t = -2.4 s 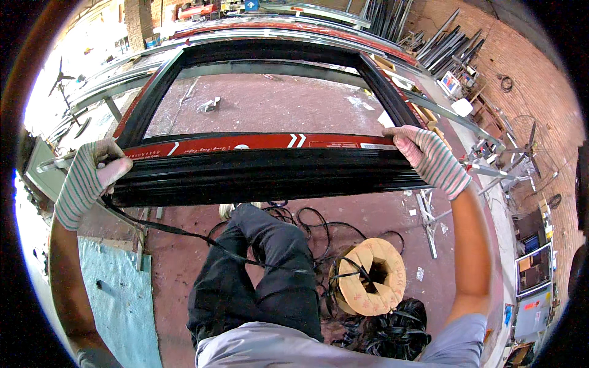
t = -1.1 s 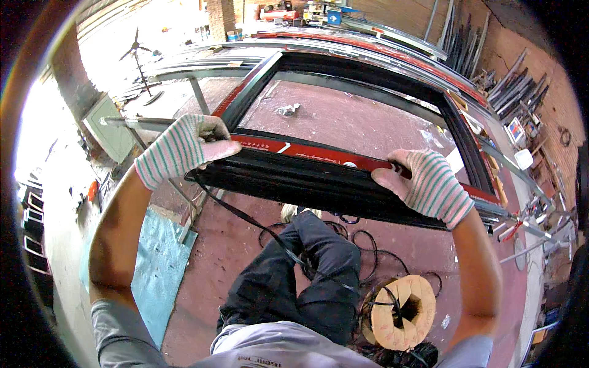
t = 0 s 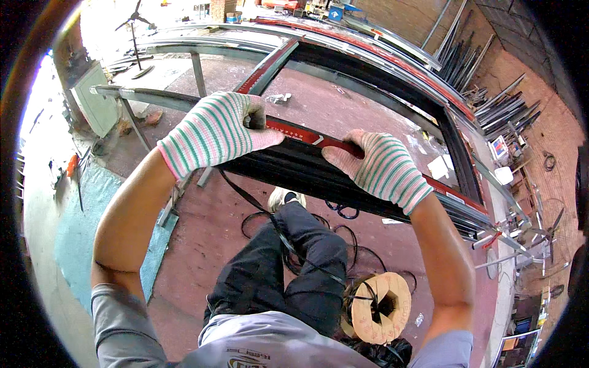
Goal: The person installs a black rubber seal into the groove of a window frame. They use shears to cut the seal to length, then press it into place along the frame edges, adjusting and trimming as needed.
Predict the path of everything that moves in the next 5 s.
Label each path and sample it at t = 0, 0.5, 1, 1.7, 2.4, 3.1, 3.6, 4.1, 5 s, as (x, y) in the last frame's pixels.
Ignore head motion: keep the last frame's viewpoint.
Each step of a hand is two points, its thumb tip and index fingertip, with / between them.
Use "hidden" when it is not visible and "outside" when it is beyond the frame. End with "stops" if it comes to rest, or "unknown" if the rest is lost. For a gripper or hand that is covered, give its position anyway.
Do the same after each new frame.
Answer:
black window frame with red tape: (354, 129) (371, 132) (383, 138) (397, 145) (363, 133) stops
left hand: (277, 140)/(250, 130) (280, 139)/(243, 125) (278, 138)/(236, 128) (267, 133)/(234, 127) (284, 142)/(235, 128) (287, 142)/(239, 127) stops
right hand: (329, 155)/(348, 146) (300, 146)/(333, 147) (323, 152)/(351, 153) (358, 159)/(373, 159) (348, 157)/(363, 154) (371, 168)/(386, 160) (357, 162)/(372, 159) (417, 170)/(416, 172) (382, 159)/(389, 162)

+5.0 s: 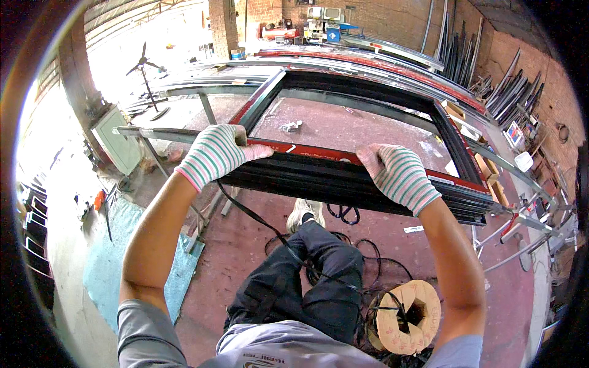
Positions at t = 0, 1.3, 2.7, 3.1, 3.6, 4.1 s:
black window frame with red tape: (346, 138) (375, 138) (412, 163) stops
black rubber seal strip: (241, 207) (227, 202) (273, 188) (309, 195) (320, 196) (322, 228)
dark-handled metal shears: (343, 213) (343, 213) hidden hidden (340, 256) (372, 312)
left hand: (271, 154)/(238, 150) (249, 155)/(228, 152) (274, 196)/(270, 203) (328, 210)/(319, 215) (332, 205)/(331, 210) (328, 230)/(325, 237)
right hand: (357, 156)/(371, 160) (334, 187)/(349, 149) (380, 232)/(382, 228) (343, 201)/(339, 197) (343, 249)/(331, 259) (361, 315)/(361, 309)

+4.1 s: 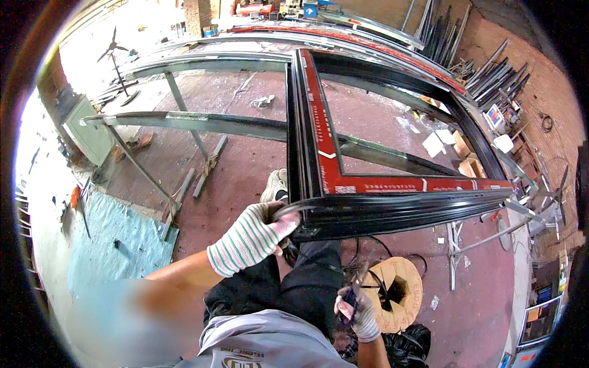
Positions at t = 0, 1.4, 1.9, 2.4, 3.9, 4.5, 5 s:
black rubber seal strip: (294, 206) (330, 206) (331, 206) (329, 205) (352, 201) (352, 201) (341, 201)
dark-handled metal shears: (352, 296) (333, 272) (333, 267) (331, 264) (363, 286) (345, 277) (330, 258)
left hand: (298, 215)/(296, 222) (301, 208)/(304, 207) (299, 211)/(309, 208) (300, 211)/(309, 206) (74, 205)/(70, 207) (225, 232)/(224, 221) (319, 224)/(323, 185)
right hand: (341, 301)/(340, 294) (318, 281)/(304, 288) (316, 281)/(310, 275) (304, 284)/(309, 272) (348, 282)/(349, 286) (333, 274)/(341, 272) (321, 266)/(330, 259)

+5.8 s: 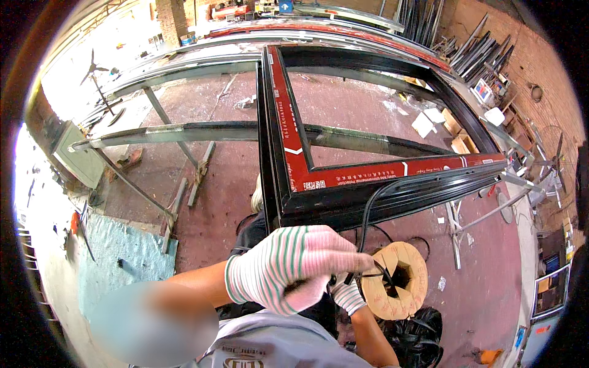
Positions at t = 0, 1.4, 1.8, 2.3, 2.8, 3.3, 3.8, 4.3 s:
black rubber seal strip: (366, 213) (416, 234) (409, 233) (399, 253) (366, 219) (359, 242) (364, 241) (366, 240)
dark-handled metal shears: (350, 274) (416, 285) (413, 278) (404, 281) (389, 293) (377, 311) (388, 314) (389, 311)
left hand: (340, 275)/(366, 264) (407, 242)/(410, 229) (404, 240)/(413, 224) (386, 259)/(402, 241) (360, 272)/(371, 251) (367, 256)/(372, 227) stops
right hand: (318, 281)/(323, 274) (400, 314)/(390, 294) (386, 304)/(385, 290) (387, 300)/(377, 289) (370, 319)/(370, 306) (371, 339)/(372, 319) (382, 334)/(384, 323) (388, 330)/(377, 322)

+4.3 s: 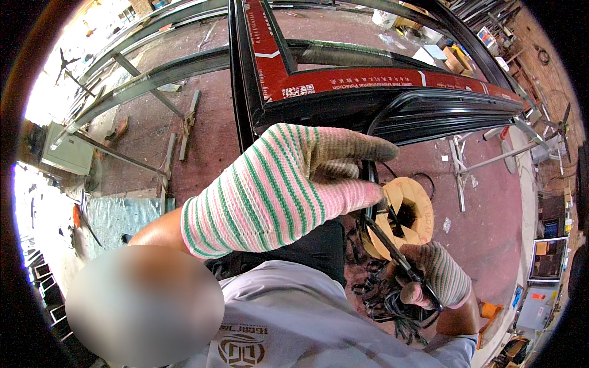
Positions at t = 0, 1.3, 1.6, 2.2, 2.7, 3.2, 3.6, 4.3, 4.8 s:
dark-handled metal shears: (402, 262) (406, 258) (407, 258) (407, 258) (409, 259) (409, 260) (406, 258) (390, 257) (386, 257)
right hand: (402, 286)/(389, 275) (408, 286)/(395, 262) (401, 286)/(404, 268) (401, 286)/(407, 269) (409, 286)/(403, 274) (408, 289)/(404, 270) (403, 289)/(394, 266) (386, 295)/(393, 257) (385, 304)/(410, 269)

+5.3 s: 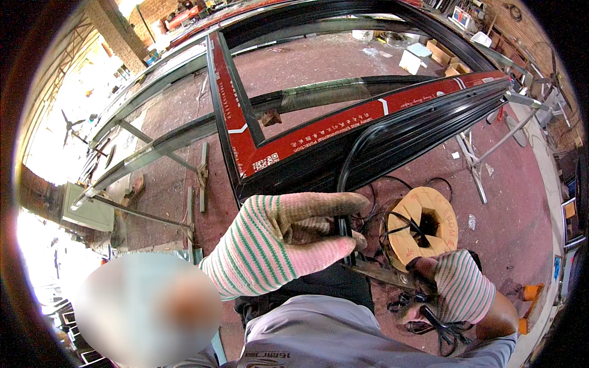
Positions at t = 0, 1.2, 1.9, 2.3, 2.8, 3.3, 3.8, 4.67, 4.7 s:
black rubber seal strip: (344, 224) (347, 221) (352, 219) (351, 220) (351, 220) (351, 220) (348, 219) (376, 231) (376, 231)
dark-handled metal shears: (398, 281) (411, 282) (415, 281) (413, 281) (410, 282) (412, 281) (412, 291) (421, 276) (422, 275)
left hand: (349, 246)/(358, 206) (354, 244)/(362, 202) (353, 244)/(362, 200) (353, 243)/(363, 200) (355, 244)/(365, 201) (355, 244)/(364, 201) (354, 232)/(365, 204) (370, 241)/(373, 224) (370, 241)/(373, 224)
right hand: (403, 313)/(422, 283) (414, 304)/(402, 289) (416, 287)/(401, 289) (412, 294)/(403, 290) (412, 281)/(396, 281) (406, 307)/(401, 287) (411, 323)/(404, 289) (417, 307)/(406, 302) (418, 306)/(407, 301)

